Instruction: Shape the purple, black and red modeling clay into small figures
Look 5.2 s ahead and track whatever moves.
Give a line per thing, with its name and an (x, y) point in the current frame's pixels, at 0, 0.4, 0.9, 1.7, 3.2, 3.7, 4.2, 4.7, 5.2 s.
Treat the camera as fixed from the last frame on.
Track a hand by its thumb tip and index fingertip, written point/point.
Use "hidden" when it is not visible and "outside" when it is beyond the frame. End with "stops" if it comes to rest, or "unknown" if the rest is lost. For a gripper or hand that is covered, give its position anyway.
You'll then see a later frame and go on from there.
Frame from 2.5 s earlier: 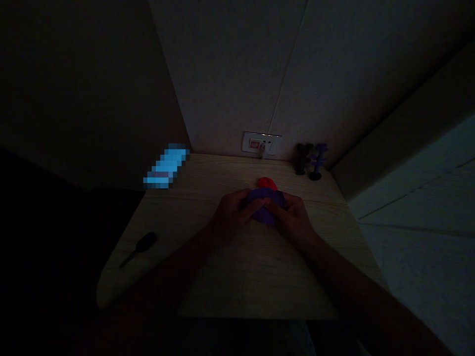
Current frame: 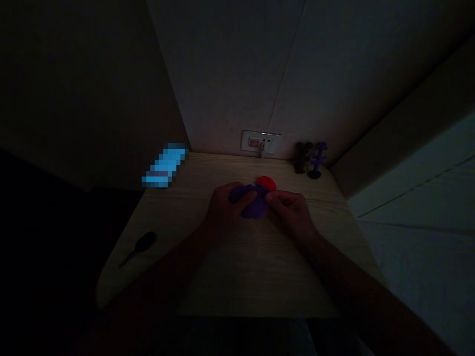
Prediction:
flattened purple clay piece: (251, 201) (252, 201) (256, 199) (252, 198) (261, 200) (263, 200) (269, 202) (268, 201) (272, 198)
left hand: (257, 191)/(247, 200) (257, 192)/(247, 201) (262, 197)/(254, 202) (258, 196)/(250, 204) (259, 196)/(256, 205) (260, 197)/(256, 206) (260, 197)/(253, 209) (258, 192)/(253, 202) (265, 203)/(258, 207)

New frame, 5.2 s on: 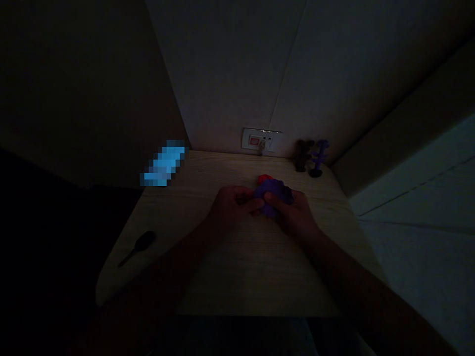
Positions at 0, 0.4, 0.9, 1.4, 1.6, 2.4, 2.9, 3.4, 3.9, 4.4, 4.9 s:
flattened purple clay piece: (272, 197) (270, 199) (271, 202) (268, 208) (266, 204) (263, 196) (262, 199) (262, 198) (258, 197) (255, 197) (253, 200)
left hand: (266, 202)/(258, 206) (264, 196)/(257, 207) (264, 195)/(258, 212) (262, 197)/(254, 214) (261, 195)/(256, 212) (266, 195)/(256, 200) (262, 196)/(256, 200) (261, 195)/(255, 200) (260, 195)/(255, 196) (259, 194)/(253, 196) (261, 196)/(253, 200)
right hand: (264, 193)/(264, 200) (263, 196)/(265, 206) (265, 195)/(263, 211) (253, 217)/(262, 211) (254, 210)/(260, 207) (262, 197)/(261, 199) (260, 198)/(263, 196) (263, 195)/(262, 198) (258, 202)/(261, 201) (262, 197)/(262, 196) (262, 197)/(263, 202)

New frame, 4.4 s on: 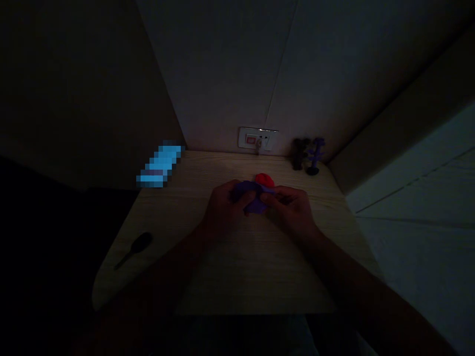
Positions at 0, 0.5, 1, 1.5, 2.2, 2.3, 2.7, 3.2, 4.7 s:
flattened purple clay piece: (252, 196) (250, 199) (248, 196) (246, 194) (253, 198) (252, 201) (252, 193) (255, 192) (265, 198)
left hand: (256, 193)/(250, 195) (258, 195)/(250, 199) (253, 189)/(247, 194) (251, 187)/(247, 191) (266, 203)/(259, 208) (266, 204)/(260, 208) (265, 197)/(261, 202) (266, 201)/(262, 201) (260, 193)/(253, 201)
right hand: (259, 196)/(259, 195) (258, 196)/(260, 201) (255, 199)/(260, 206) (256, 200)/(259, 204) (264, 187)/(263, 195) (261, 191)/(261, 199) (261, 193)/(265, 202) (259, 196)/(262, 201) (254, 202)/(255, 202)

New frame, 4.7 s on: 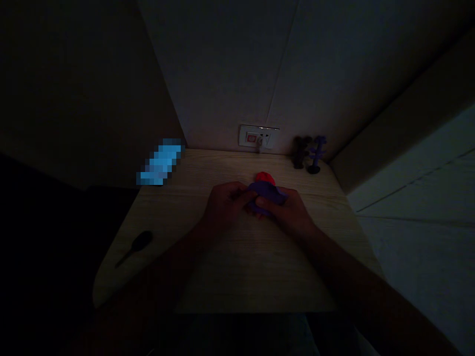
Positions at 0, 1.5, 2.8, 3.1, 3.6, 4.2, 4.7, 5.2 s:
flattened purple clay piece: (265, 197) (267, 188) (254, 191) (250, 191) (247, 189) (245, 194) (246, 198) (250, 209)
left hand: (260, 191)/(253, 199) (265, 196)/(259, 203) (260, 197)/(252, 200) (257, 196)/(245, 202) (254, 191)/(244, 198) (255, 193)/(244, 198) (255, 189)/(249, 183) (258, 195)/(254, 196)
right hand: (254, 201)/(256, 201) (258, 193)/(260, 206) (253, 211)/(255, 210) (251, 210)/(252, 209) (254, 204)/(252, 210) (251, 207)/(258, 210) (260, 195)/(260, 202) (259, 196)/(260, 203)

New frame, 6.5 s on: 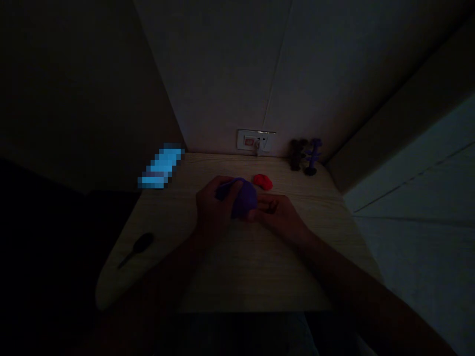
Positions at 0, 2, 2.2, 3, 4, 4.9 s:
flattened purple clay piece: (238, 198) (243, 126) (247, 128) (263, 135) (269, 104) (261, 105)
right hand: (244, 213)/(246, 209) (216, 134)/(229, 51) unknown

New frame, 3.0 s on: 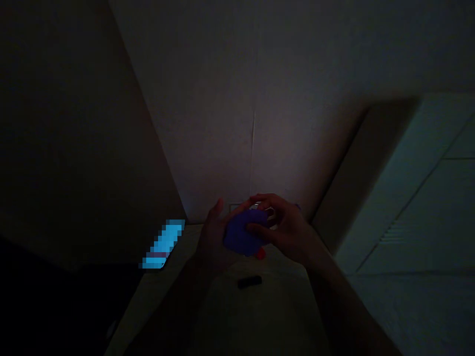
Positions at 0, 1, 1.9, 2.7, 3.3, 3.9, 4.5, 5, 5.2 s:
flattened purple clay piece: (244, 232) (246, 209) (242, 206) (241, 204) (245, 204) (249, 207) (252, 210) (254, 215) (254, 214)
left hand: (227, 196)/(256, 203) (256, 219)/(251, 216) (245, 209)/(243, 211) (242, 208)/(241, 210) (251, 216)/(249, 220) (254, 217)/(252, 220) (250, 217)/(249, 224) (252, 220)/(253, 227) (251, 220)/(255, 222)
right hand: (248, 224)/(256, 216) (253, 216)/(256, 215) (247, 221)/(253, 228) (248, 220)/(254, 232) (249, 217)/(251, 230) (249, 218)/(254, 242) (249, 218)/(252, 238) (251, 221)/(260, 238) (247, 223)/(260, 231)

